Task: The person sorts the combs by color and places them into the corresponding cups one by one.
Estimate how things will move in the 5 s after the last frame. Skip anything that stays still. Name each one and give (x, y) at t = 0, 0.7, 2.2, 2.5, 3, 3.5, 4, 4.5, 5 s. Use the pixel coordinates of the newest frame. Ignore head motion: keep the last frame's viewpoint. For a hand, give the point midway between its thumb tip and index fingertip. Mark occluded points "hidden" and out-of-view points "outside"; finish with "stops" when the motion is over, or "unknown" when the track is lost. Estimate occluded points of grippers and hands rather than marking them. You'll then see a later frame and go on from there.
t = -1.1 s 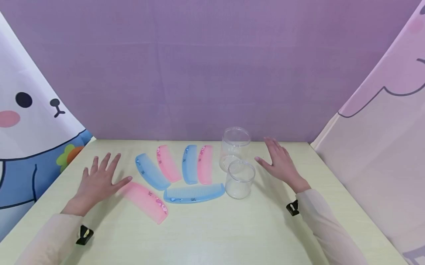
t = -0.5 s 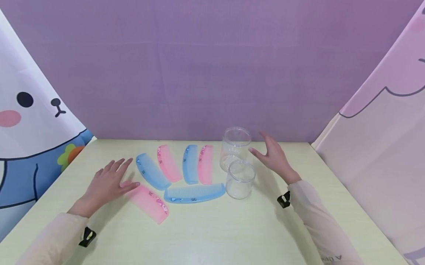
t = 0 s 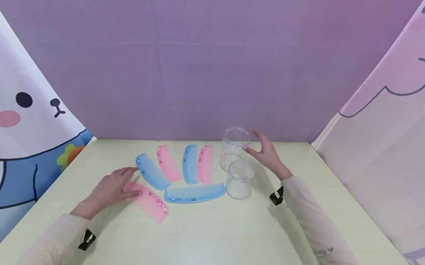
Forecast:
pink comb: (146, 202) (146, 202) (145, 201) (145, 200) (145, 196) (147, 192) (149, 186) (154, 177) (158, 169)
left hand: (137, 181) (139, 191) (138, 194) (137, 194) (133, 188) (133, 185) (135, 177) (143, 164) (151, 155)

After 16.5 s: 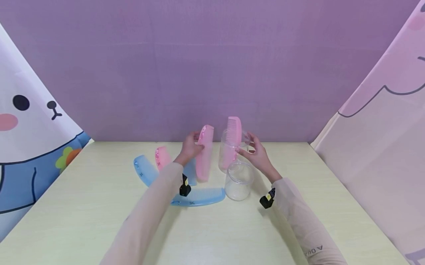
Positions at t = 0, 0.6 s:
pink comb: (205, 153) (204, 135)
left hand: (200, 139) (199, 124)

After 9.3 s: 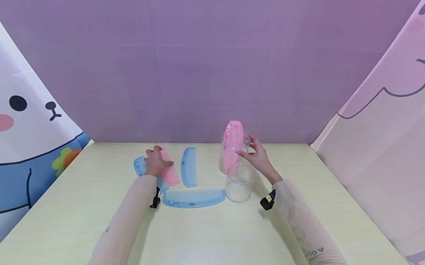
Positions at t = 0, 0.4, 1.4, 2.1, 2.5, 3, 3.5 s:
pink comb: (169, 168) (168, 167) (165, 167) (166, 161) (168, 157) (169, 148) (175, 135)
left hand: (165, 156) (164, 156) (159, 153) (160, 147) (163, 142) (166, 135) (172, 124)

